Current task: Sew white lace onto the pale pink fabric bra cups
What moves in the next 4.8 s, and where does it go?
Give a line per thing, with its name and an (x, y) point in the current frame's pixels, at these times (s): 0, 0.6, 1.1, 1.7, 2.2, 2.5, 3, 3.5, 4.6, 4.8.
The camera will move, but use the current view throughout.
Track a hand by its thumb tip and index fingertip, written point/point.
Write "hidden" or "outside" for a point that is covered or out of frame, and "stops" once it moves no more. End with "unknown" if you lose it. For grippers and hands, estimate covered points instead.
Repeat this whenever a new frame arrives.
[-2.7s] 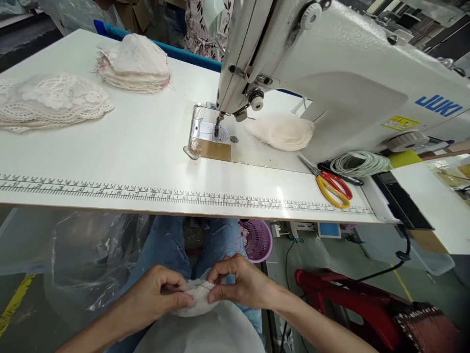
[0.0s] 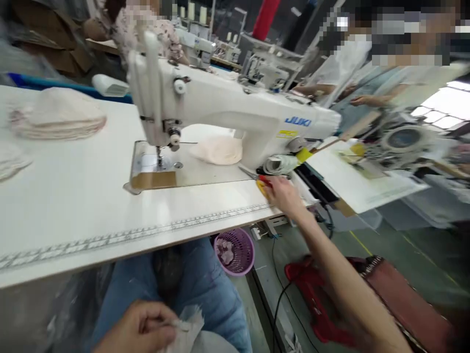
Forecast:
sewn lace bra cup: (184, 331) (171, 334) (162, 338) (168, 331) (115, 235) (88, 185) (50, 114) (68, 111) (58, 110) (58, 110)
red and yellow scissors: (261, 182) (231, 300) (221, 314) (240, 273) (249, 182) (259, 187) stops
white lace piece: hidden hidden hidden hidden hidden hidden hidden hidden (4, 179) outside
left hand: (181, 334)/(180, 337) (176, 323)/(179, 328) (172, 328)/(172, 339) (173, 319)/(178, 322) unknown
right hand: (265, 184)/(263, 182) (223, 328)/(218, 283) (214, 347)/(208, 307) (228, 287)/(228, 269) (218, 210)/(218, 201) (74, 317)/(105, 299) (38, 63)/(49, 79) (75, 82)/(79, 84) outside outside

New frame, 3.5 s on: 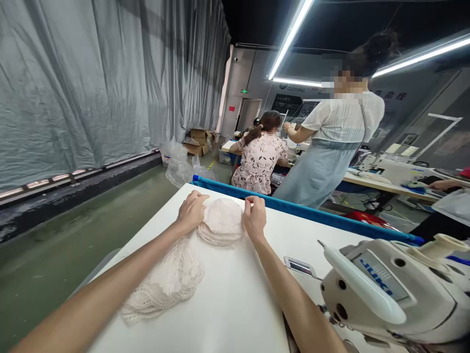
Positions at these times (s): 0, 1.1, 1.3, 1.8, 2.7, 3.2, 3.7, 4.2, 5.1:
white lace piece: hidden (172, 279) (173, 312) outside outside outside stops
left hand: (210, 205)/(209, 199) (179, 274)/(178, 277) (193, 323)/(178, 345) outside outside unknown
right hand: (241, 200)/(239, 199) (199, 269)/(201, 282) (176, 335)/(196, 326) unknown

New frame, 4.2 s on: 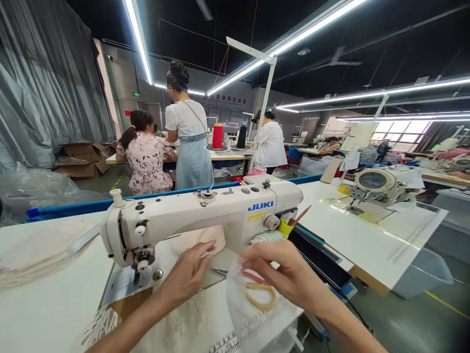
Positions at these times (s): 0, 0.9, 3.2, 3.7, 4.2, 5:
sheer pale pink cup fabric: (250, 299) outside (209, 310) (195, 309) stops
sheer pale pink cup fabric: hidden hidden hidden (198, 242) (218, 293) hidden
left hand: (210, 256)/(218, 246) outside unknown
right hand: (246, 262)/(237, 272) outside (211, 262)/(210, 262) (200, 242)/(199, 245) (225, 242)/(231, 258) outside

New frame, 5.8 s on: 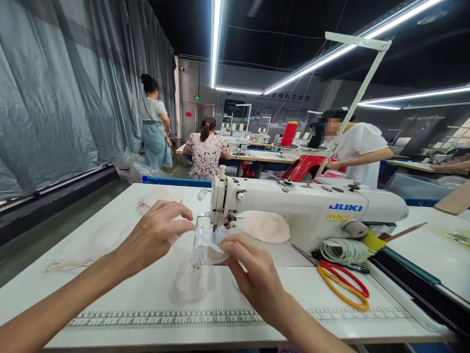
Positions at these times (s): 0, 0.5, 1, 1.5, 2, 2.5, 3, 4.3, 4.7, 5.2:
white lace piece: (195, 277) (195, 277) (196, 271) (197, 274) (211, 282) (204, 271) (206, 267) (208, 264) (208, 264) (209, 258)
sheer pale pink cup fabric: (202, 250) (213, 286) (191, 280) (190, 282) (206, 287) (199, 276) (204, 271) (206, 269) (206, 269) (204, 262)
left hand: (181, 228)/(192, 237) (178, 311)/(194, 284) (193, 242)/(194, 250) (192, 246)/(189, 255) (207, 255)/(213, 260) (205, 243)/(206, 252) (205, 242)/(213, 247) (210, 236)/(215, 241) (209, 236)/(216, 239) (206, 241)/(214, 249)
right hand: (227, 254)/(219, 260) (237, 278)/(238, 272) (214, 256)/(214, 260) (215, 265)/(211, 258) (225, 268)/(222, 263) (223, 257)/(217, 266) (223, 255)/(219, 261) (226, 257)/(223, 262) (224, 258)/(221, 262) (214, 263)/(217, 254)

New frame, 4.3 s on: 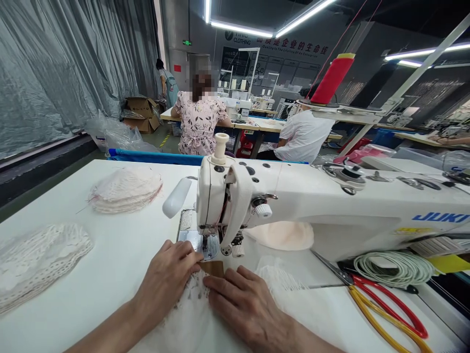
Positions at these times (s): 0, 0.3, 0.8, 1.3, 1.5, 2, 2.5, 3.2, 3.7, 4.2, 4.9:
white lace piece: (192, 299) (192, 299) (194, 286) (192, 262) (192, 248) (192, 251) (191, 244) (191, 243) (189, 240) (189, 243) (188, 246)
sheer pale pink cup fabric: (185, 326) (185, 325) (184, 308) (180, 269) (172, 255) (171, 253) (167, 245) (167, 246) (162, 245) stops
left hand: (195, 256)/(204, 260) (193, 256)/(205, 258) (190, 263)/(202, 274) unknown
right hand: (220, 298)/(216, 301) (218, 299)/(212, 302) (200, 317)/(207, 286) (202, 315)/(206, 272) (204, 315)/(206, 277) (202, 308)/(200, 272) (202, 314)/(200, 272) (206, 300)/(207, 268) (206, 302)/(210, 269) (209, 296)/(209, 268) (207, 293)/(208, 269)

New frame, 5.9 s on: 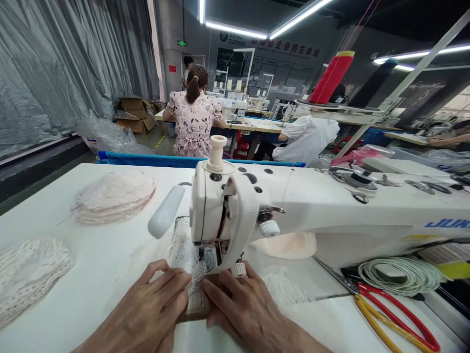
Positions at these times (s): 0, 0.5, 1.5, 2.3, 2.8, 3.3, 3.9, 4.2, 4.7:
white lace piece: (187, 259) (185, 257) (185, 255) (181, 245) (182, 270) (195, 263) (192, 259) stops
sheer pale pink cup fabric: (160, 259) (156, 260) (156, 259) (153, 252) (154, 275) (165, 267) (163, 268) stops
left hand: (181, 304)/(197, 300) (188, 278)/(190, 293) (200, 300)/(205, 282) (196, 286)/(205, 268) (198, 322)/(204, 299) (204, 295)/(213, 283) (207, 294)/(211, 272) (194, 298)/(197, 308) (206, 310)/(214, 282)
right hand: (204, 315)/(205, 285) (206, 302)/(206, 286) (210, 308)/(206, 286) (204, 309)/(205, 277) (202, 328)/(204, 287) (209, 288)/(209, 263) (208, 294)/(210, 272) (212, 319)/(212, 294) (214, 322)/(217, 298)

